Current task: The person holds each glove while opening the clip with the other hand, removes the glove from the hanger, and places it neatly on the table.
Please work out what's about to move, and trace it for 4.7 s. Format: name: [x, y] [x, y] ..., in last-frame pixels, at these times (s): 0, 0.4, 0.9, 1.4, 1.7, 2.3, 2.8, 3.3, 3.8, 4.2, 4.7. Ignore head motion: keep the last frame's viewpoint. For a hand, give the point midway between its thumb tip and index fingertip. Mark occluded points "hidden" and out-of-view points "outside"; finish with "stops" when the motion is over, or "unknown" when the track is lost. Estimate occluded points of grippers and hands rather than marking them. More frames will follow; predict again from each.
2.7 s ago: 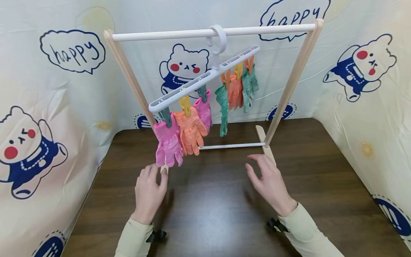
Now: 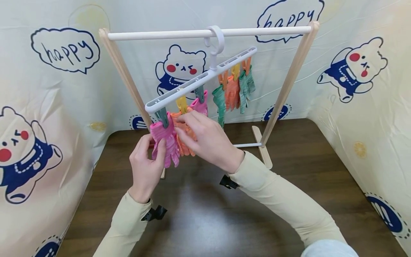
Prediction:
pink knit glove: [165, 141] [165, 141] [165, 142] [165, 146] [167, 149] [169, 151] stops
right hand: [169, 128] [164, 126] [163, 126] [162, 123] [162, 121] [157, 121] [155, 117] [154, 113] stops

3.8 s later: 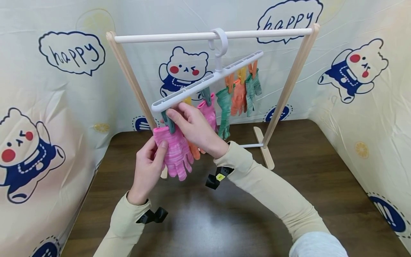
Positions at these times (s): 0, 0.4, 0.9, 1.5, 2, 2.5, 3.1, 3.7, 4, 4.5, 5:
pink knit glove: [173, 151] [173, 151] [174, 153] [174, 153] [172, 155] [171, 160] [171, 161] [170, 162] [168, 163] [166, 164] [161, 165]
left hand: [162, 140] [161, 142] [161, 143] [159, 146] [157, 148] [158, 152] [158, 153] [157, 156] [156, 157] [154, 159] [150, 161]
right hand: [159, 110] [159, 110] [159, 111] [160, 111] [159, 109] [160, 110] [161, 109] [165, 113] [172, 119] [187, 133] [201, 142]

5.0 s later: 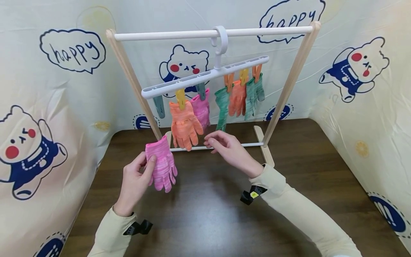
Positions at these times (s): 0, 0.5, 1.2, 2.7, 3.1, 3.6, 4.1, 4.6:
pink knit glove: [161, 163] [157, 165] [145, 165] [144, 167] [136, 168] [135, 168] [132, 170] [132, 170]
left hand: [150, 159] [144, 160] [133, 162] [139, 172] [140, 175] [141, 176] [141, 176] [144, 168]
right hand: [201, 140] [211, 147] [218, 153] [220, 156] [221, 157] [220, 157] [221, 154] [221, 149]

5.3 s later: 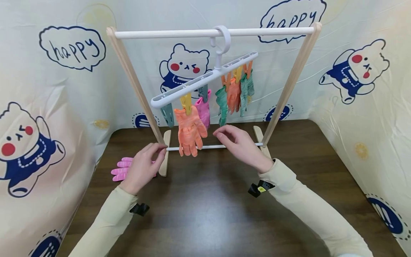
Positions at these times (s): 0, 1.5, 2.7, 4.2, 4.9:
orange knit glove: [191, 131] [191, 131] [191, 135] [192, 137] [193, 140]
left hand: [160, 150] [178, 129] [179, 129] [178, 130] [180, 135]
right hand: [209, 135] [195, 112] [182, 103] [178, 96] [181, 95]

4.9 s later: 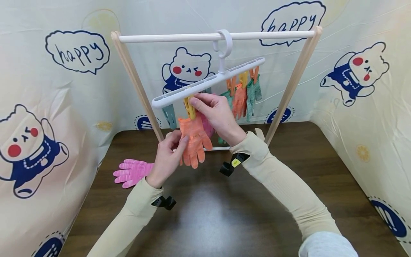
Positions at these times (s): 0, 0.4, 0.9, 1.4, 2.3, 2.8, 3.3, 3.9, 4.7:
orange knit glove: [195, 141] [193, 147] [191, 150] [191, 153] [187, 156] [190, 154] [195, 155] [207, 168] [195, 169]
left hand: [182, 136] [182, 142] [180, 146] [180, 147] [177, 151] [180, 155] [184, 158] [193, 171] [193, 177]
right hand: [183, 97] [184, 97] [183, 98] [185, 100] [208, 114] [221, 125] [227, 133] [234, 138] [233, 140]

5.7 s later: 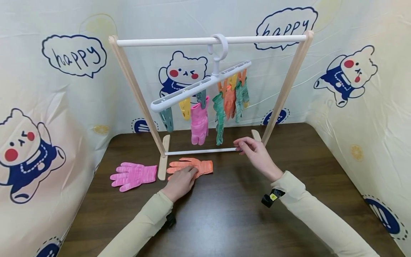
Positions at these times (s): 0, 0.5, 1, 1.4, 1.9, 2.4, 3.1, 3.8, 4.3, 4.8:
left hand: [191, 175] [191, 173] [195, 166] [192, 157] [186, 144] [186, 133] [190, 121] stops
right hand: [231, 143] [229, 142] [225, 136] [222, 132] [218, 126] [215, 110] [200, 95] [195, 97] [194, 95] [195, 94]

